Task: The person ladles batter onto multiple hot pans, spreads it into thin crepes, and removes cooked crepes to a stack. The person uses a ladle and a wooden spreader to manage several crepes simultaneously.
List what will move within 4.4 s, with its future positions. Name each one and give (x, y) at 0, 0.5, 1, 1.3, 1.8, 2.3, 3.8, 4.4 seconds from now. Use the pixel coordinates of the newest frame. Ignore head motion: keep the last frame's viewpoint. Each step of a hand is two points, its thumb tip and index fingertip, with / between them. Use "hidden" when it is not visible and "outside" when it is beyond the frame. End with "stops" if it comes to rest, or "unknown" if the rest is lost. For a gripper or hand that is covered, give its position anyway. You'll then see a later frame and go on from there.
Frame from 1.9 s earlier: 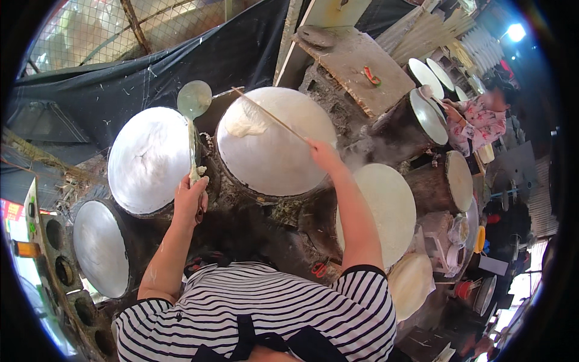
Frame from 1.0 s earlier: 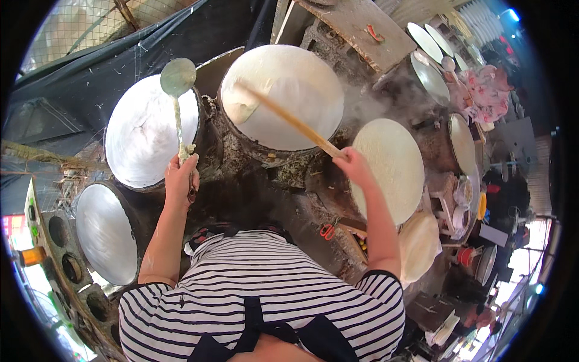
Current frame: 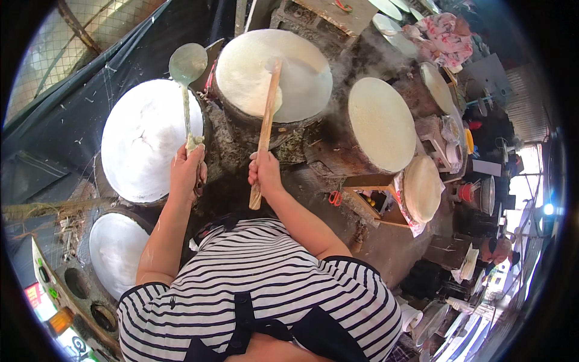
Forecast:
metal ladle: (186, 101) (211, 101) (244, 101) (249, 103) (247, 101) (233, 92) (254, 90) (242, 93)
flat wooden spreader stick: (266, 132) (282, 139) (295, 134) (305, 129) (316, 121) (315, 98) (314, 118) (311, 85)
left hand: (200, 148)/(200, 148) (222, 147)/(222, 149) (255, 147)/(254, 148) (261, 150)/(260, 152) (260, 147)/(258, 151) (243, 137)/(242, 142) (257, 134)/(255, 139) (249, 132)/(248, 139)
right hand: (261, 149)/(252, 158) (282, 157)/(274, 167) (300, 149)/(294, 165) (309, 149)/(307, 157) (321, 134)/(319, 146) (323, 120)/(323, 122) (309, 141)/(318, 128) (317, 117)/(319, 101)

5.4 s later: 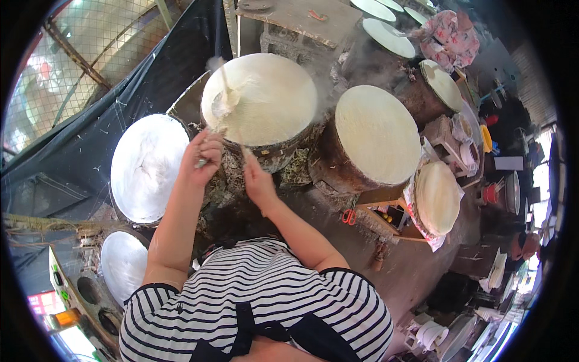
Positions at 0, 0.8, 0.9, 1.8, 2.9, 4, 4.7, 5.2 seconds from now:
metal ladle: (218, 122) (226, 135) (231, 144) (231, 202) (257, 361) (257, 350) (244, 350) (248, 343)
flat wooden spreader stick: (237, 131) (328, 169) (328, 179) (325, 162) (236, 306) (269, 337) (251, 345) (257, 328)
large thin round crepe: hidden hidden hidden (206, 355) (206, 355) (179, 337) (273, 285) (418, 207)
left hand: (207, 127)/(210, 134) (211, 164)/(214, 184) (216, 172)/(220, 193) (231, 241)/(238, 251) (288, 360)/(293, 356) (267, 342)/(269, 340) (248, 349)/(250, 347) (266, 336)/(259, 335)
right hand: (247, 168)/(249, 151) (345, 197)/(335, 192) (344, 201)/(333, 197) (336, 198)/(340, 182) (272, 287)/(265, 287) (202, 317)/(196, 320) (281, 269)/(279, 260) (442, 216)/(440, 211)

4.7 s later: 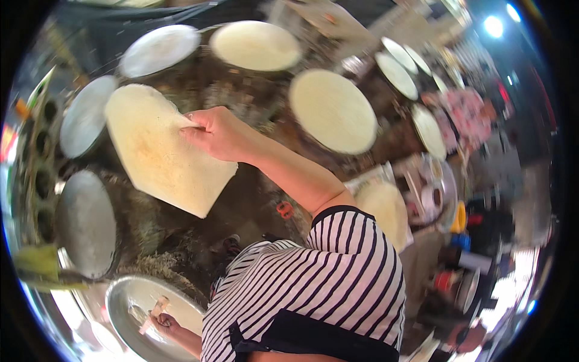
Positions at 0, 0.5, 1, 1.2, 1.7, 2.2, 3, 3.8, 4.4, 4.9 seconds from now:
metal ladle: (145, 316) (149, 308) (155, 298) (157, 294) (165, 295) (169, 295) (117, 305) (96, 240) (196, 0) (215, 24)
flat wooden spreader stick: (154, 314) (158, 283) (166, 298) (186, 289) (181, 289) (138, 256) (99, 257) (145, 114) (237, 53) (240, 53)
large thin round crepe: (167, 152) (378, 205) (386, 217) stops
left hand: (149, 317)/(152, 316) (164, 298)/(158, 295) (167, 299)/(167, 291) (167, 296)/(170, 295) (181, 288)/(186, 285) (179, 283)/(184, 281) (133, 309)/(140, 307) (123, 274)/(128, 271) (188, 8)/(186, 14) (213, 37)/(210, 43)
right hand: (185, 134)/(189, 133) (410, 227)/(408, 223) (392, 257)/(392, 257) (371, 207)/(370, 204) (192, 279)/(194, 281) (141, 238)/(142, 236) (99, 217)/(98, 225) (172, 131)/(171, 133) (244, 67)/(241, 70) (241, 68)/(238, 70)

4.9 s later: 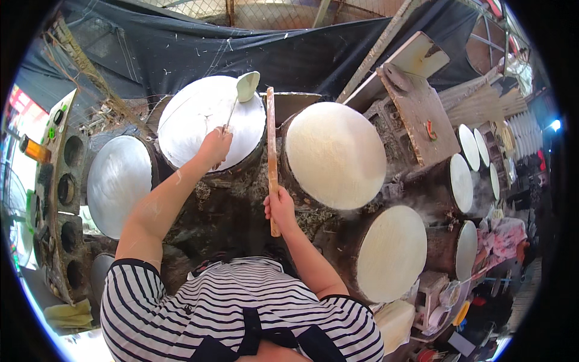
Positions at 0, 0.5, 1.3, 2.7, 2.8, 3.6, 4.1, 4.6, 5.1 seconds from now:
metal ladle: (234, 107) (229, 105) (184, 98) (147, 147) (146, 149) (135, 171) (129, 179) (127, 185) (131, 197)
flat wooden spreader stick: (272, 161) (257, 152) (254, 127) (219, 119) (209, 127) (214, 111) (213, 111) (207, 115) (233, 138)
left hand: (231, 135)/(228, 140) (216, 141)/(212, 129) (197, 136)/(190, 130) (169, 177)/(172, 181) (169, 178)/(171, 181) (165, 198)/(168, 203) (158, 205)/(161, 205) (155, 210)/(159, 209) (158, 222)/(162, 223)
right hand: (272, 192)/(268, 193) (255, 178)/(255, 168) (254, 155)/(254, 150) (232, 138)/(231, 133) (228, 148)/(226, 143) (239, 125)/(232, 119) (241, 117)/(233, 115) (241, 112)/(231, 112) (275, 130)/(274, 126)

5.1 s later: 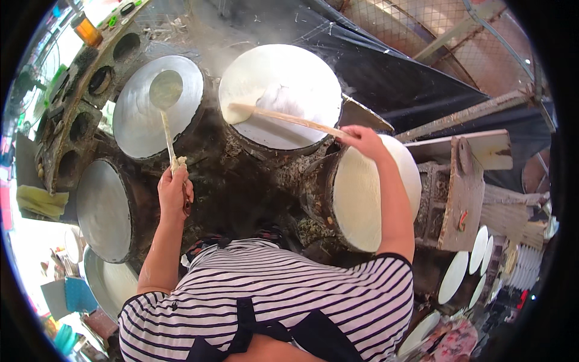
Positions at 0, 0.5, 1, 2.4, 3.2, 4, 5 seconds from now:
metal ladle: (166, 126) (151, 141) (162, 147) (201, 150) (201, 134) (196, 117) (228, 112)
flat wooden spreader stick: (299, 121) (232, 145) (248, 156) (272, 173) (319, 151) (335, 102) (315, 141)
left hand: (182, 166)/(185, 168) (163, 182)/(163, 187) (171, 186)/(172, 192) (207, 188)/(206, 196) (204, 175)/(204, 182) (192, 156)/(193, 163) (221, 151)/(217, 159)
right hand: (343, 140)/(344, 134) (225, 159)/(219, 162) (246, 163)/(238, 171) (278, 185)/(271, 198) (316, 161)/(311, 173) (331, 129)/(340, 115) (299, 171)/(314, 155)

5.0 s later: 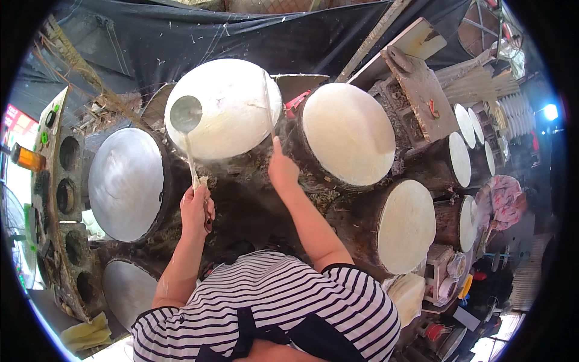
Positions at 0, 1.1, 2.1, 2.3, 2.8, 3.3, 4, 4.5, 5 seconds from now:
metal ladle: (188, 148) (181, 169) (183, 145) (170, 126) (176, 123) (200, 98) (171, 110) (75, 327) outside
flat wooden spreader stick: (271, 127) (247, 114) (225, 156) (244, 147) (273, 118) (253, 122) (248, 113) (268, 107) (177, 329)
left hand: (204, 183)/(205, 191) (204, 200)/(208, 205) (170, 153)/(171, 160) (155, 144)/(156, 155) (171, 134)/(174, 146) (212, 124)/(208, 132) (155, 132)/(155, 140) (106, 361)/(101, 353) outside
right hand: (275, 158)/(278, 138) (259, 127)/(249, 114) (231, 172)/(229, 158) (266, 174)/(260, 158) (280, 132)/(276, 117) (260, 139)/(260, 126) (256, 132)/(252, 122) (280, 118)/(268, 108) (193, 316)/(185, 315)

